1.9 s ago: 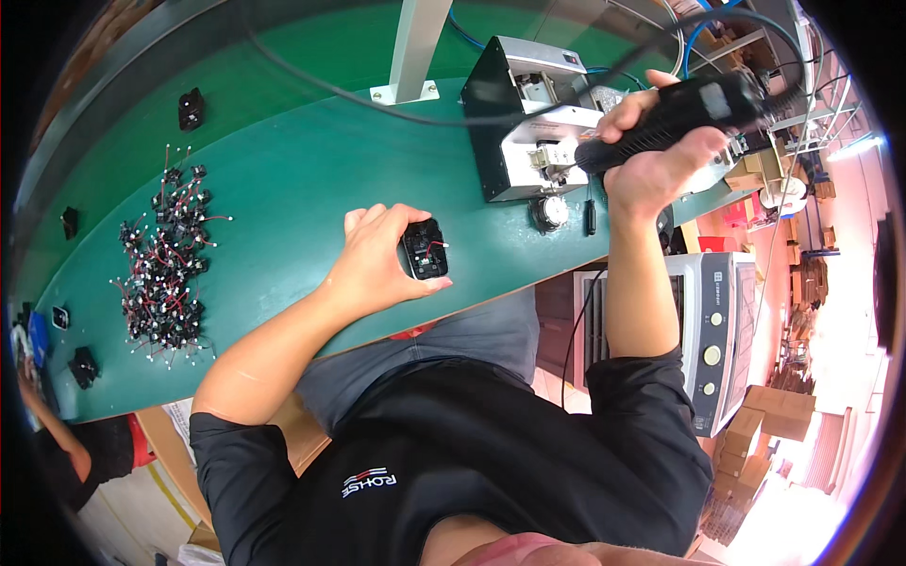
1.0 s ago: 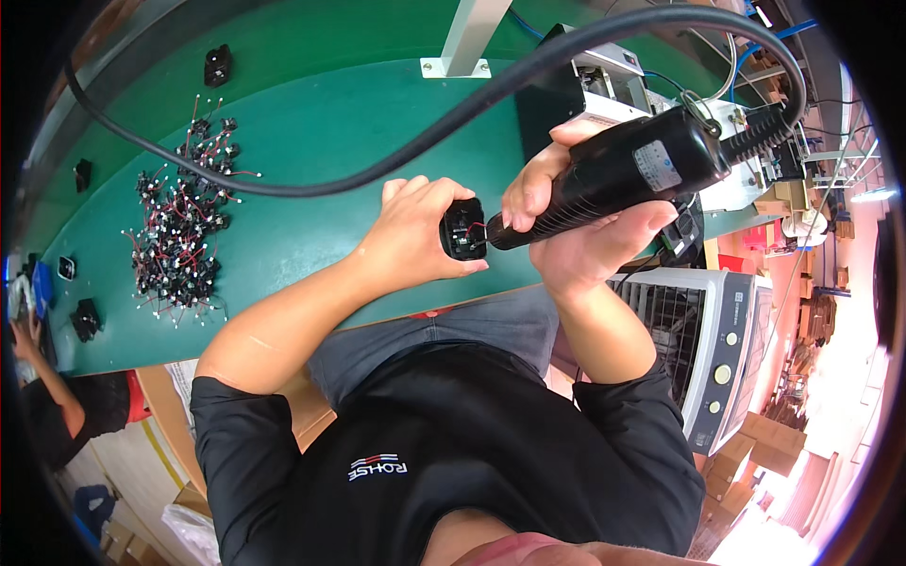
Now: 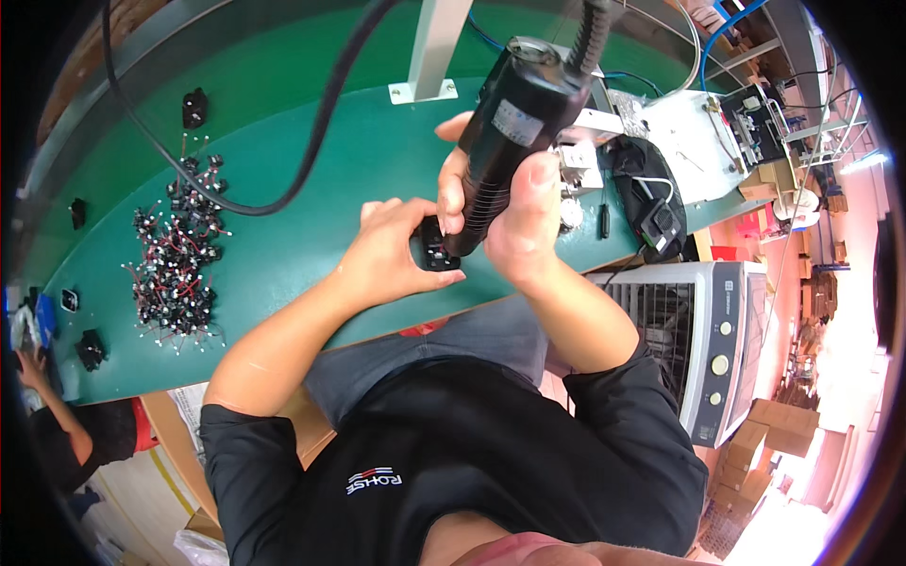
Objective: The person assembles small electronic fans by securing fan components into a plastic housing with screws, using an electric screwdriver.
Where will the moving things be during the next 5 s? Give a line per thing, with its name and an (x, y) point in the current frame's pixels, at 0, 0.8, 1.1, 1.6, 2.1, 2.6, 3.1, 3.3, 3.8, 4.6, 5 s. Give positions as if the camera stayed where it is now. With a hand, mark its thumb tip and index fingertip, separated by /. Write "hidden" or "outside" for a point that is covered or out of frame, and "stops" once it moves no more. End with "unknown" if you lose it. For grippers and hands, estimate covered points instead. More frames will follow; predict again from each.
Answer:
black electric screwdriver: (507, 141) outside (554, 32) (280, 137) (243, 155) (284, 136) (346, 127) (366, 124) (393, 120) (487, 79) (438, 104)
black plastic fan housing: (437, 245) (336, 133) (292, 120) (223, 104) stops
black plastic fan housing: hidden hidden hidden hidden hidden hidden hidden (296, 503) (302, 447) (386, 166) (366, 170)
small wired fan component: hidden hidden hidden hidden hidden hidden (320, 144) (341, 156) (347, 194) (369, 164) (382, 146)
left hand: (450, 278)/(440, 214) (354, 151)/(357, 126) (300, 107)/(274, 63) (259, 449)/(239, 448) (288, 435)/(263, 433) (285, 433)/(253, 446) (278, 489)/(263, 488) (296, 497)/(283, 497) (281, 502)/(275, 500) (361, 155)/(388, 124) (388, 196)/(361, 137)
right hand: (570, 170)/(455, 121) (785, 74)/outside (707, 41)/outside (252, 175)/(260, 135) (253, 174)/(249, 140) (281, 153)/(280, 136) (331, 150)/(321, 130) (350, 150)/(340, 128) (358, 153)/(365, 128) (427, 105)/(446, 68) (394, 146)/(405, 109)

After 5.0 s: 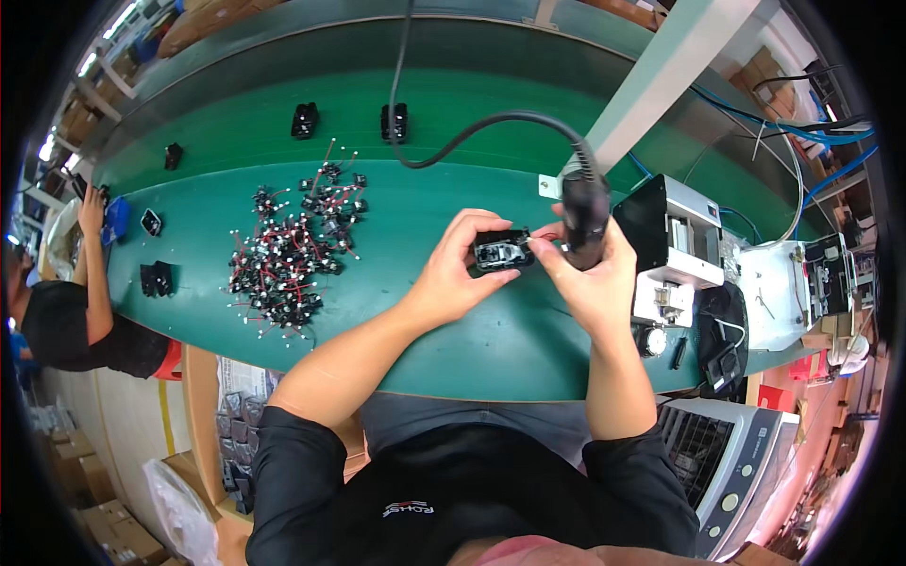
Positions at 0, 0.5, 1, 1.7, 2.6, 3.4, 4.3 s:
black electric screwdriver: (585, 219) (546, 235) (539, 231) (624, 249) (760, 283) (662, 334) (652, 338)
black plastic fan housing: (501, 250) (495, 267) (500, 274) (484, 240) (541, 305) (547, 335) (547, 335)
small wired fan component: (529, 242) (515, 255) (514, 259) (495, 253) (552, 294) (545, 345) (545, 346)
left hand: (511, 279)/(506, 220) (511, 272)/(497, 243) (506, 271)/(506, 243) (516, 287)/(484, 200) (553, 344)/(555, 276) (548, 368)/(558, 311) (547, 367)/(557, 313)
right hand: (537, 244)/(555, 212) (520, 261)/(536, 233) (518, 261)/(541, 230) (577, 260)/(599, 235) (801, 307)/(742, 233) (714, 406)/(636, 271) (692, 411)/(621, 277)

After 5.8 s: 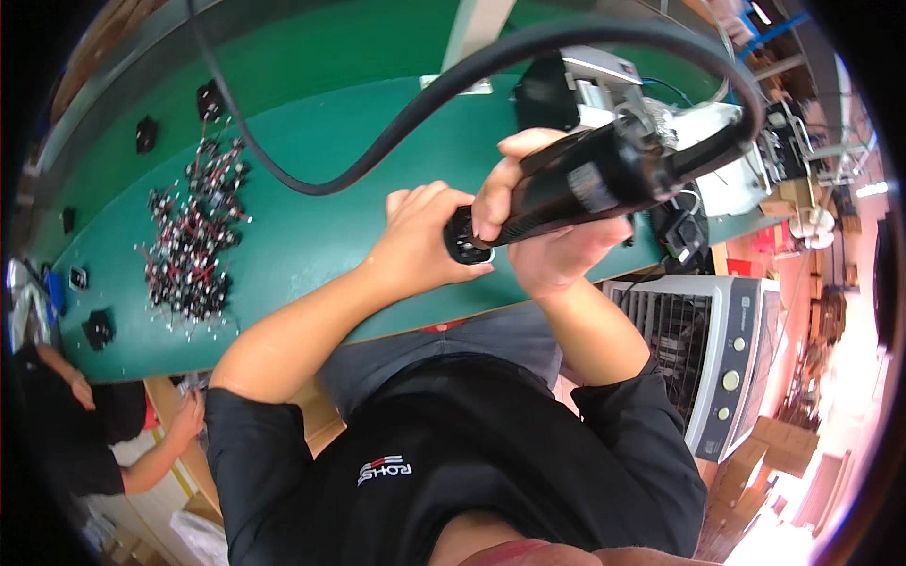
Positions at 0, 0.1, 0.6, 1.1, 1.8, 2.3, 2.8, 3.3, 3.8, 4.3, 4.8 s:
black electric screwdriver: (580, 181) (676, 174) (706, 128) (638, 197) (605, 195) (586, 181) (585, 167) (562, 161) outside outside (319, 31)
black plastic fan housing: (466, 235) (463, 232) (470, 229) (467, 230) (469, 230) (468, 231) (470, 231) (466, 232) (283, 48) (250, 67) (250, 67)
left hand: (477, 270)/(473, 206) (473, 267)/(468, 202) (473, 263)/(470, 198) (477, 265)/(472, 199) (481, 265)/(474, 199) (479, 266)/(469, 202) (479, 265)/(471, 202) (483, 263)/(476, 203) (315, 79)/(293, 47) (191, 182)/(189, 161) (183, 147)/(191, 132)
right hand: (654, 247)/(516, 136) (754, 249)/(635, 98) (763, 151)/(685, 88) (733, 260)/(591, 136) (670, 253)/(544, 150) (637, 239)/(517, 146) (641, 215)/(526, 125) (607, 200)/(503, 122) outside outside (257, 156)/(268, 60)

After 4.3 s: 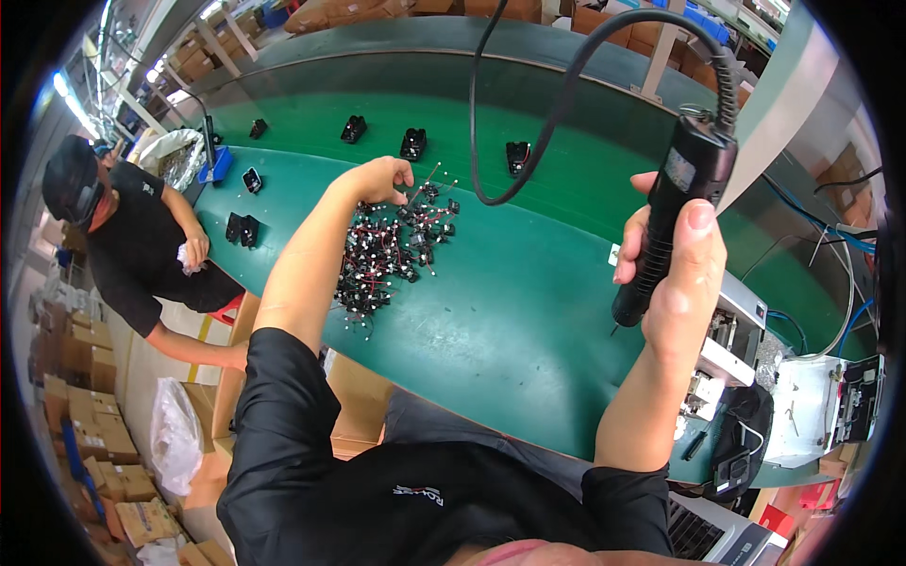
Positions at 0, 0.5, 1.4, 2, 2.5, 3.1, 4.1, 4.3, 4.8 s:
black electric screwdriver: (672, 216) (571, 209) (531, 228) (544, 240) (635, 244) (611, 230) (698, 403) (679, 405) (642, 386)
black plastic fan housing: hidden hidden hidden hidden hidden (309, 412) (569, 365) (567, 356) (584, 361)
small wired fan component: hidden (437, 193) (457, 252) (472, 290) (568, 218) (541, 237) (622, 395) (617, 401) (598, 392)
left hand: (398, 200)/(404, 183) (427, 195)/(436, 186) (447, 235)/(482, 206) (466, 278)/(494, 224) (298, 438)/(289, 429) (322, 415)/(308, 412) (530, 350)/(548, 350) (541, 381)/(562, 319) (575, 370)/(598, 344)
right hand: (697, 193)/(642, 183) (491, 264)/(530, 202) (476, 267)/(503, 213) (485, 285)/(503, 222) (567, 223)/(602, 166) (547, 238)/(569, 186) (625, 405)/(665, 369) (620, 408)/(655, 377) (603, 398)/(628, 381)

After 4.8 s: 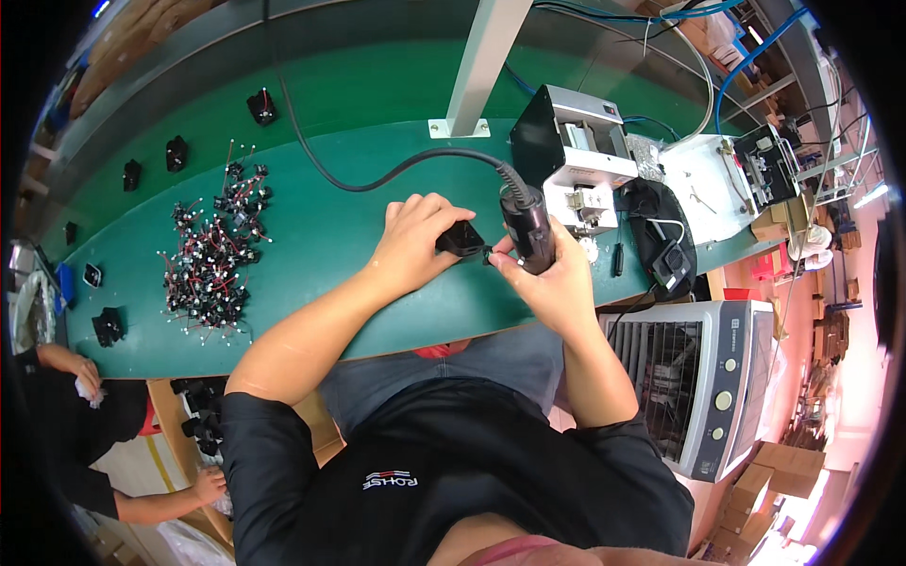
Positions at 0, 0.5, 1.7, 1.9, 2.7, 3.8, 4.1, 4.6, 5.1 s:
black electric screwdriver: (528, 228) (495, 236) (529, 220) (700, 194) (666, 200) (559, 220) (541, 206) (683, 170) (640, 215)
black plastic fan housing: (460, 239) (462, 266) (467, 254) (464, 256) (471, 259) (473, 268) (472, 274) (471, 265) (475, 265)
small wired fan component: (488, 256) (471, 264) (470, 261) (467, 265) (472, 269) (475, 280) stops
left hand: (457, 253)/(464, 216) (478, 299)/(482, 242) (479, 288)/(483, 223) (475, 294)/(479, 224) (481, 298)/(482, 230) (485, 303)/(480, 245) (484, 301)/(478, 245) (479, 298)/(480, 237) (483, 299)/(484, 236)
right hand: (497, 259)/(512, 230) (477, 265)/(492, 232) (506, 262)/(511, 229) (753, 206)/(691, 146) (748, 241)/(652, 138) (632, 265)/(506, 188) (612, 249)/(490, 177) (743, 196)/(669, 129) (726, 244)/(614, 160)

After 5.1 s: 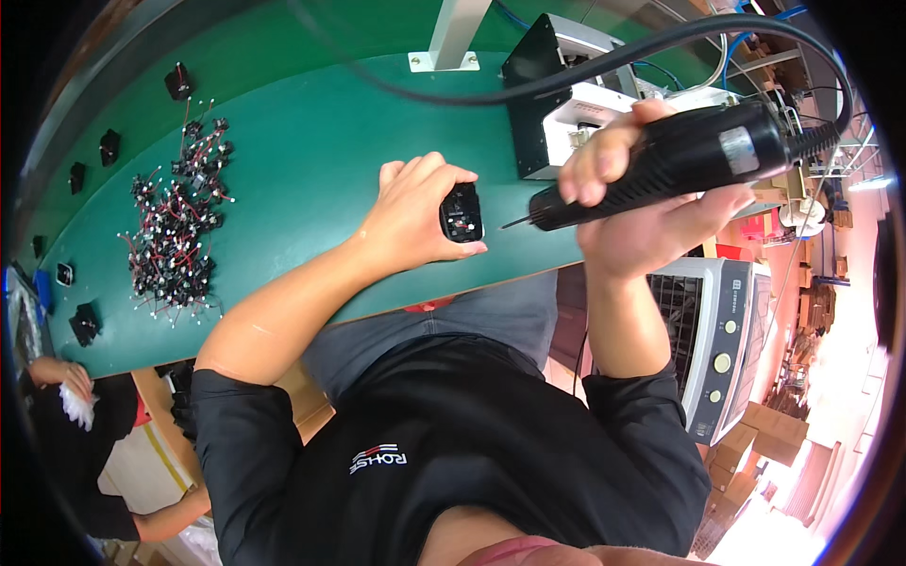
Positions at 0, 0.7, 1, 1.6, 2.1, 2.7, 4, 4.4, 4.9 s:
black electric screwdriver: (662, 163) (594, 168) (596, 176) (573, 149) (541, 121) outside (258, 103) (321, 8) (328, 10)
black plastic fan housing: (462, 212) (462, 213) (461, 211) (459, 214) (464, 214) (268, 42) (200, 82) stops
small wired fan component: hidden hidden hidden hidden hidden hidden (223, 213) (269, 108) (272, 103)
left hand: (471, 249)/(471, 179) (476, 250)/(471, 183) (477, 250)/(472, 182) (472, 251)/(468, 185) (478, 244)/(477, 179) (279, 69)/(251, 27) (219, 236)/(179, 191) (191, 416)/(183, 409) (236, 395)/(226, 404)
right hand: (754, 207)/(636, 98) (691, 219)/(534, 128) (675, 238)/(530, 143) (646, 192)/(512, 101) (612, 136)/(499, 86) outside (247, 216)/(218, 141) (278, 100)/(262, 46) (286, 91)/(273, 41)

